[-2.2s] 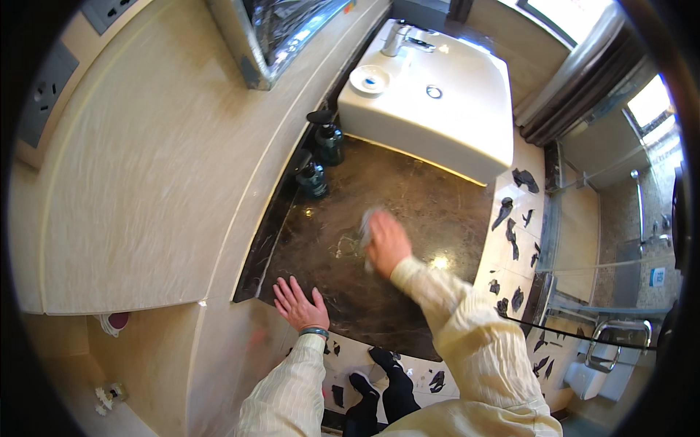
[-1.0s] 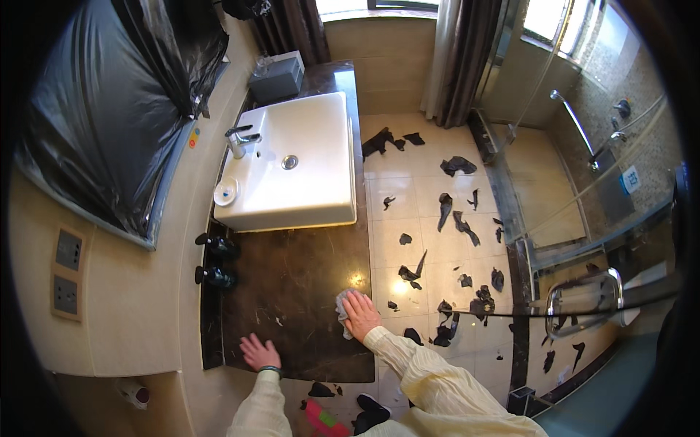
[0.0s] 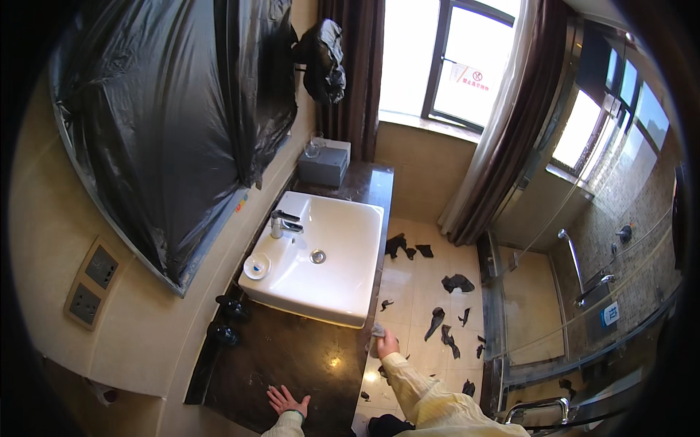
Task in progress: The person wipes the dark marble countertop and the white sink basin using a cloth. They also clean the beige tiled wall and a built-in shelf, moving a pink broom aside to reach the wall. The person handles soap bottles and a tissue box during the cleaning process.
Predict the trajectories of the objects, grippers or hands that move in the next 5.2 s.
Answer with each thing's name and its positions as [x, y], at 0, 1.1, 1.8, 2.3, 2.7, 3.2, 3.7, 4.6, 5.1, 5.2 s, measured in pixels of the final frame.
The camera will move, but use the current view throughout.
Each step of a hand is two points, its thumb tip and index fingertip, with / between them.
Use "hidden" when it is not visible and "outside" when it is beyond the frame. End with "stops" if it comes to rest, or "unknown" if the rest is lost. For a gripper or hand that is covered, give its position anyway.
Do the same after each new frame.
grey cleaning cloth: [378, 331] [360, 252] [367, 228] [360, 220] [357, 221] [354, 224] [321, 218] [298, 218] [288, 185] [281, 177]
left hand: [310, 397]/[280, 386] [304, 318]/[283, 319] [314, 312]/[292, 319] [317, 316]/[294, 319] [311, 320]/[287, 328] [323, 325]/[305, 333] [331, 321]/[311, 328] [341, 293]/[317, 295] [296, 225]/[274, 233] [299, 225]/[275, 234]
right hand: [377, 335]/[379, 329] [355, 260]/[365, 244] [361, 234]/[370, 221] [360, 224]/[363, 219] [359, 228]/[359, 219] [358, 231]/[355, 219] [322, 224]/[321, 213] [298, 218]/[300, 218] [287, 176]/[284, 183] [283, 171]/[281, 175]

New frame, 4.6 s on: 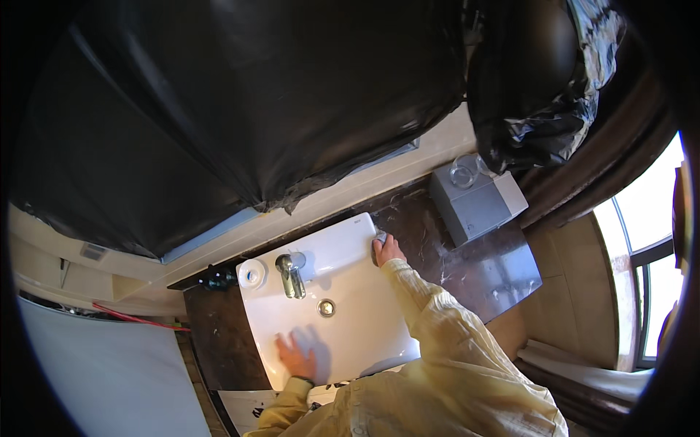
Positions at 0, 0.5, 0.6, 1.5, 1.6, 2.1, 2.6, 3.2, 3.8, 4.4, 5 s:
grey cleaning cloth: [381, 237] [410, 186] [411, 167] [402, 190] [393, 193] [411, 196] [386, 204] [393, 193] [323, 220] [275, 246] [279, 239]
left hand: [310, 350]/[288, 333] [361, 249]/[332, 235] [364, 251]/[333, 237] unknown
right hand: [374, 240]/[387, 236] [414, 176]/[412, 176] [417, 162]/[418, 161] [403, 182]/[406, 183] [393, 184]/[397, 185] [410, 189]/[417, 189] [384, 195]/[394, 200] [390, 190]/[398, 193] [329, 222]/[318, 208] [279, 241]/[270, 243] [289, 237]/[281, 237]

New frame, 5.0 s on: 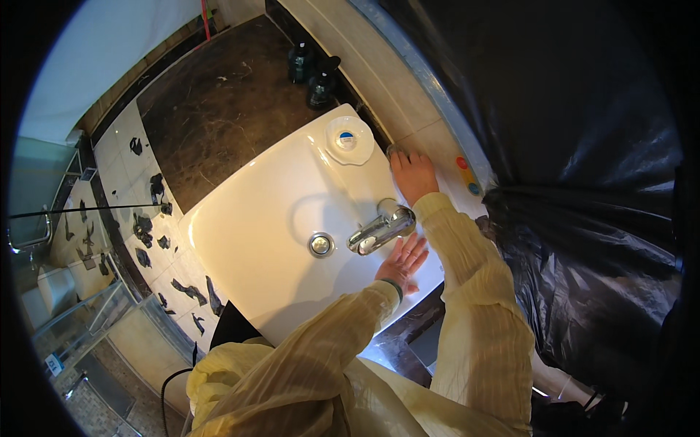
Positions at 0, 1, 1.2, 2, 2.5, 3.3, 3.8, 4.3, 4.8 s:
grey cleaning cloth: [394, 153] [448, 269] [448, 275] [372, 320] [337, 338] [348, 339] [339, 335] [360, 355] [374, 368]
right hand: [400, 169]/[397, 155] [450, 274]/[453, 262] [447, 284]/[456, 272] [351, 336]/[360, 327] [313, 352]/[323, 345] [330, 347]/[334, 340] [319, 347]/[324, 339] [340, 358]/[343, 352] [369, 370]/[379, 366]

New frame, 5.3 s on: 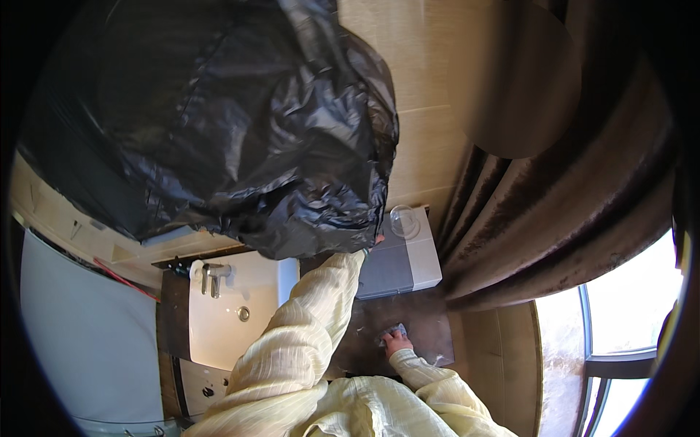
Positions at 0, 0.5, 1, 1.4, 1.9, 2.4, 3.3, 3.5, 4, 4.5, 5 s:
grey cleaning cloth: [393, 333] [390, 334] [356, 288] [348, 298] [371, 286] [372, 291] [371, 294] [373, 293] [372, 301] [377, 294] [367, 289]
clear drinking glass: [370, 231] [375, 231] [342, 284] [338, 295] [358, 292] [360, 306] [365, 310] [362, 301] [360, 302] [367, 299] [355, 304]
left hand: [378, 236]/[363, 216] [370, 236]/[357, 218] [342, 285]/[340, 275] [341, 300]/[338, 282] [359, 305]/[338, 278] [365, 326]/[354, 283] [372, 331]/[352, 283] [367, 318]/[343, 280] [366, 318]/[345, 278] [375, 316]/[350, 280] [372, 324]/[349, 285]
right hand: [385, 348]/[382, 337] [382, 340]/[383, 331] [362, 310]/[361, 298] [354, 303]/[353, 287] [384, 282]/[376, 274] [382, 287]/[372, 277] [383, 282]/[360, 283] [385, 282]/[365, 279] [379, 284]/[358, 281] [390, 282]/[371, 278] [370, 294]/[369, 282]

